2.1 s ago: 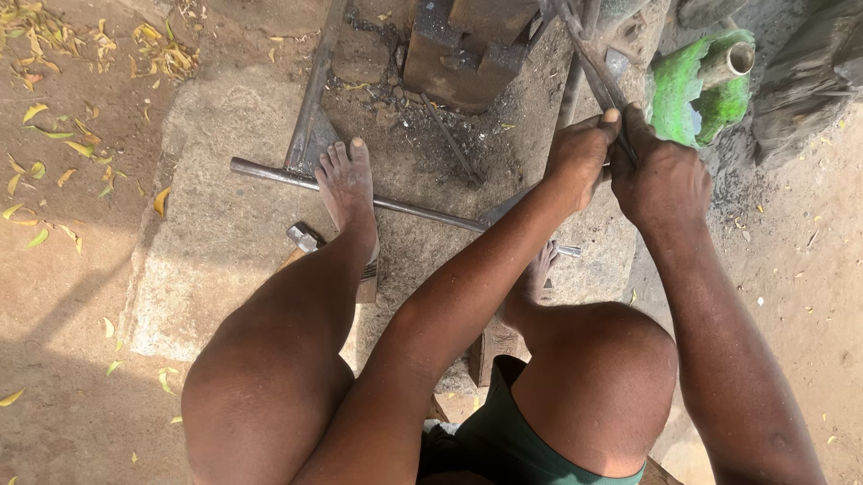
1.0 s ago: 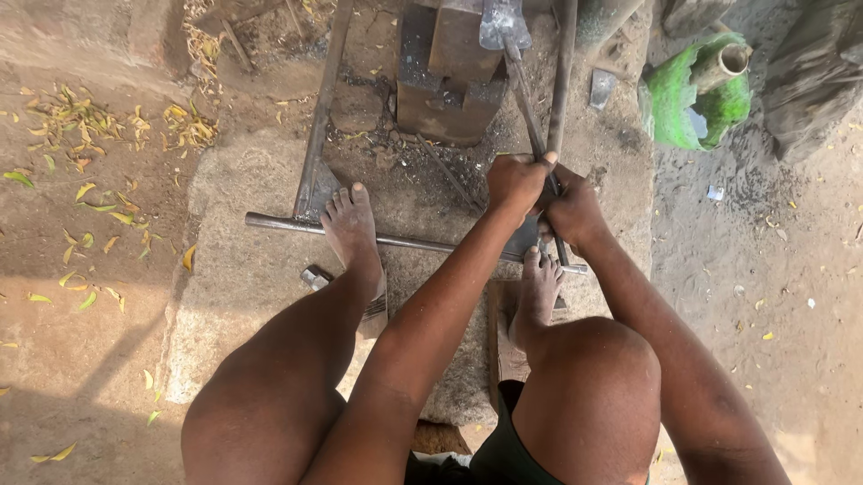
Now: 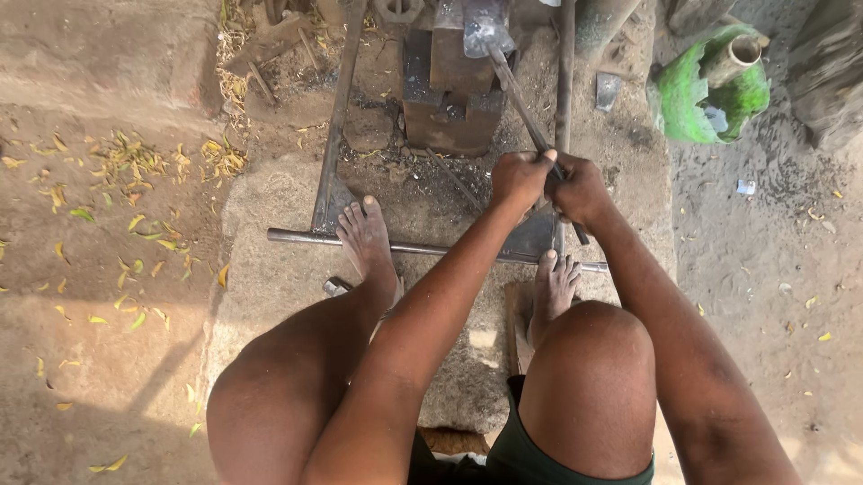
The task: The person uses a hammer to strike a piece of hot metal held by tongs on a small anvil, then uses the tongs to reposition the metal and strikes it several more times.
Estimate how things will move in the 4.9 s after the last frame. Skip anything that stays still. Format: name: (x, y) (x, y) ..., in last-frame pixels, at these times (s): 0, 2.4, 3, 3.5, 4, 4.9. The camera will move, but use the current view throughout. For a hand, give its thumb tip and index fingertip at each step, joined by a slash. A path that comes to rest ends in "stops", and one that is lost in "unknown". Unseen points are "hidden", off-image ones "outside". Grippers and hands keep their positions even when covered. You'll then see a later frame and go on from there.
long iron tongs: (533, 128) (612, 377) (621, 383) (623, 382) (630, 378) (690, 395)
grey flat metal wedge: (487, 30) (601, 321) (612, 318) (613, 316) (619, 316) (678, 292)
left hand: (555, 151)/(549, 167) (385, 224)/(371, 200) (365, 230)/(351, 206) (360, 233)/(344, 210) (363, 234)/(347, 209) (368, 243)/(357, 218)
right hand: (549, 188)/(539, 161) (620, 432)/(624, 414) (630, 434)/(630, 421) (635, 433)/(634, 411) (641, 433)/(640, 412) (687, 429)/(677, 422)

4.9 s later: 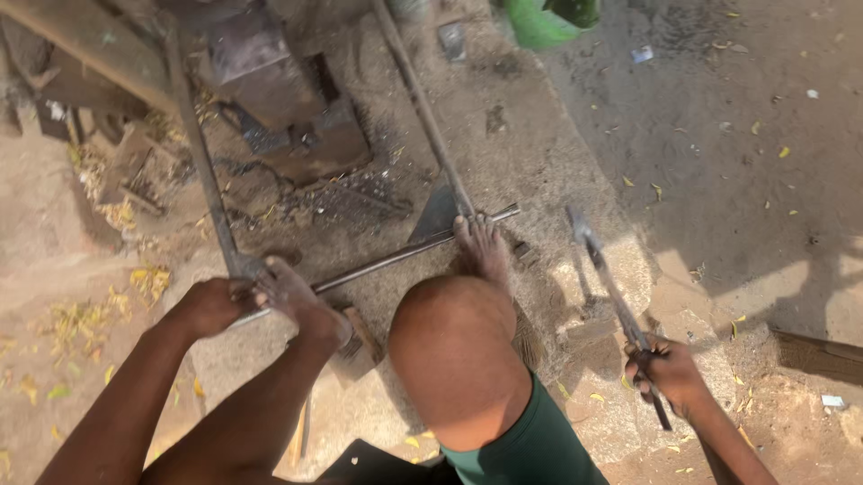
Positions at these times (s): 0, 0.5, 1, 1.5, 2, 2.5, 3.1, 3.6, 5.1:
long iron tongs: (624, 317) (347, 149) (323, 148) (321, 150) (317, 147) (314, 153) (312, 155) (327, 155) (334, 153)
grey flat metal wedge: (577, 226) (298, 66) (286, 72) hidden hidden hidden (285, 86) (289, 80) (294, 72)
left hand: (265, 304)/(253, 285) (349, 161)/(387, 166) (350, 158)/(362, 154) (344, 153)/(353, 150) (339, 151)/(348, 150) (317, 160)/(343, 147) (330, 150)/(348, 144) (346, 167)/(352, 163) (362, 170)/(362, 165)
right hand: (631, 351)/(623, 348) (392, 195)/(395, 215) (340, 178)/(345, 196) (336, 175)/(343, 192) (341, 177)/(339, 178) (329, 181)/(334, 201) (329, 178)/(331, 198) (343, 200)/(336, 192) (352, 204)/(343, 184)

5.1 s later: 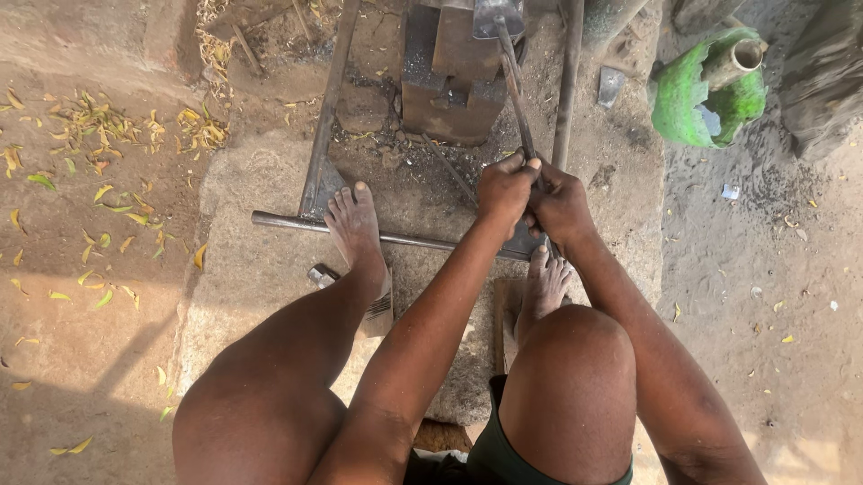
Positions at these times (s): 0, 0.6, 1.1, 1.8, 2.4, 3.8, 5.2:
long iron tongs: (523, 128) (523, 131) (598, 182) (637, 291) (627, 271) (634, 397) (642, 184)
grey flat metal wedge: (499, 16) (494, 17) (563, 62) (626, 233) (622, 128) stops
left hand: (536, 158)/(529, 149) (545, 170)/(539, 161) (459, 179)/(436, 169) (342, 253)/(339, 231) (348, 230)/(344, 216) (391, 216)/(383, 209) (601, 213)/(584, 222)
right hand: (524, 191)/(521, 165) (530, 202)/(526, 191) (600, 248)/(602, 208) (625, 328)/(623, 330) (620, 305)/(620, 297) (651, 414)/(654, 406) (611, 216)/(621, 186)

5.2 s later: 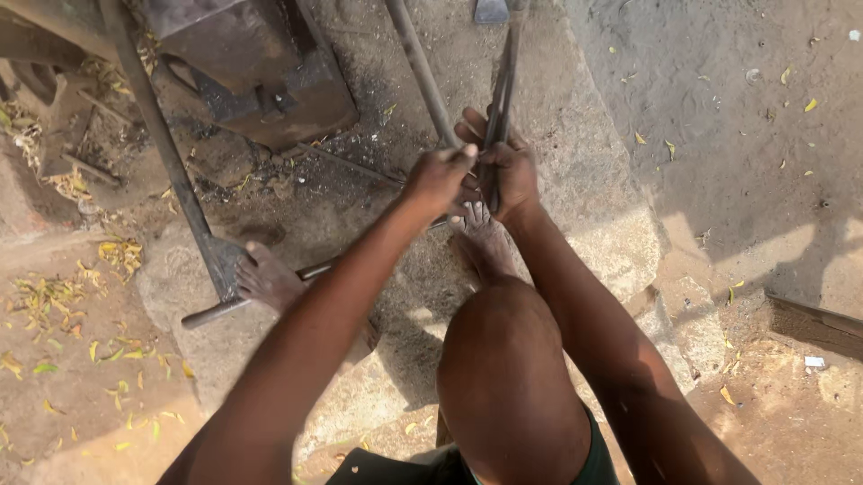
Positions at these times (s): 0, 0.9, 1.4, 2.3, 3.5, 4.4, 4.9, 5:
long iron tongs: (503, 94) (494, 71) (482, 61) (504, 34) (333, 137) (326, 101) (306, 101) (307, 97)
left hand: (474, 156)/(472, 167) (438, 188)/(427, 184) (378, 205)/(374, 201) (384, 205)/(385, 195) (388, 198)/(396, 196) (366, 118)/(392, 107) (346, 125)/(377, 105) (351, 126)/(376, 106)
right hand: (486, 153)/(489, 104) (489, 125)/(483, 90) (480, 122)/(485, 81) (506, 109)/(498, 76) (388, 203)/(365, 172) (389, 180)/(349, 119) (364, 174)/(334, 117) (371, 174)/(341, 118)

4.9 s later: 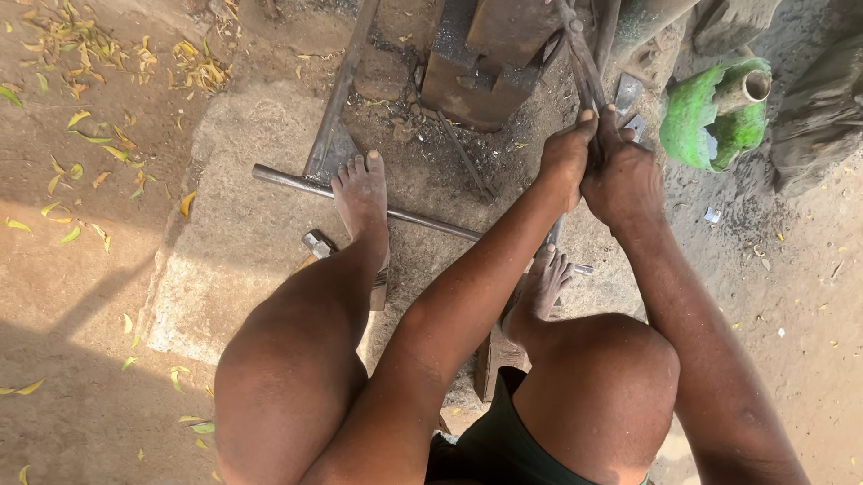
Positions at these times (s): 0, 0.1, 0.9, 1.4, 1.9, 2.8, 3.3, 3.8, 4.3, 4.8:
long iron tongs: (588, 74) (588, 72) (579, 78) (582, 76) (579, 79) (558, 83) (556, 81) (556, 81) (559, 107) (558, 102)
left hand: (590, 112)/(611, 118) (589, 116)/(606, 118) (579, 121)/(610, 124) (582, 126)/(604, 134) (581, 126)/(605, 136) (568, 138)/(564, 150) (570, 138)/(563, 152) (562, 136)/(507, 123) (535, 124)/(567, 128) (546, 124)/(572, 126)
right hand: (591, 154)/(611, 101) (593, 158)/(609, 105) (590, 163)/(607, 113) (590, 170)/(609, 117) (583, 175)/(604, 122) (553, 183)/(551, 150) (556, 183)/(561, 150) (552, 170)/(554, 181) (555, 154)/(545, 177) (554, 155)/(545, 171)

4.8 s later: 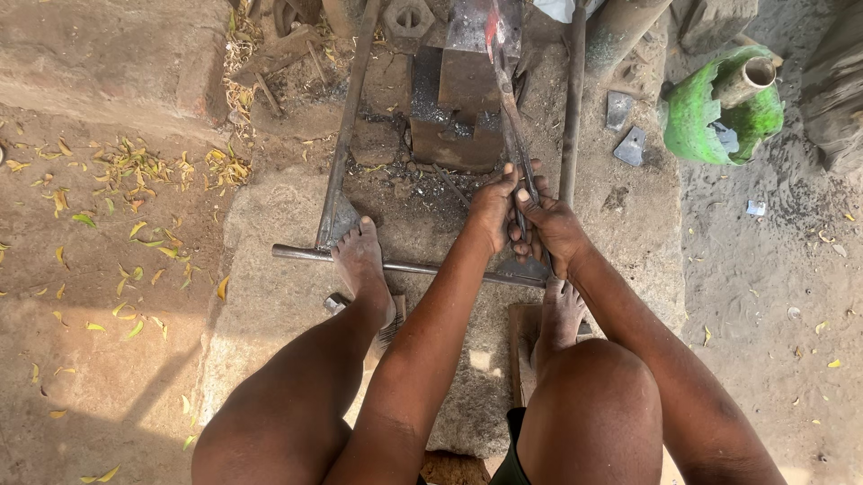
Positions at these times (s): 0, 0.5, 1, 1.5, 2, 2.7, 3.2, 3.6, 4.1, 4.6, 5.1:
long iron tongs: (516, 145) (516, 147) (517, 146) (519, 146) (519, 133) (520, 131) (515, 140) (533, 128) (540, 123) (539, 124) (522, 135)
red-hot metal piece: (492, 27) (491, 30) (488, 36) (496, 43) (501, 31) (501, 28) (501, 33) (500, 41) stops
left hand: (511, 166)/(538, 164) (511, 168)/(537, 168) (514, 169)/(537, 168) (538, 179)/(533, 187) (538, 178)/(537, 181) (538, 179)/(538, 183) (532, 179)/(535, 185) (545, 182)/(558, 185) (552, 176)/(572, 175) (551, 183)/(564, 178) (544, 178)/(545, 195)
right hand: (519, 194)/(515, 210) (520, 196)/(514, 204) (521, 194)/(515, 214) (526, 202)/(524, 221) (524, 196)/(520, 196) (525, 195)/(524, 198) (521, 200)/(516, 182) (543, 195)/(553, 149) (553, 191)/(569, 145) (549, 195)/(564, 148) (525, 207)/(523, 200)

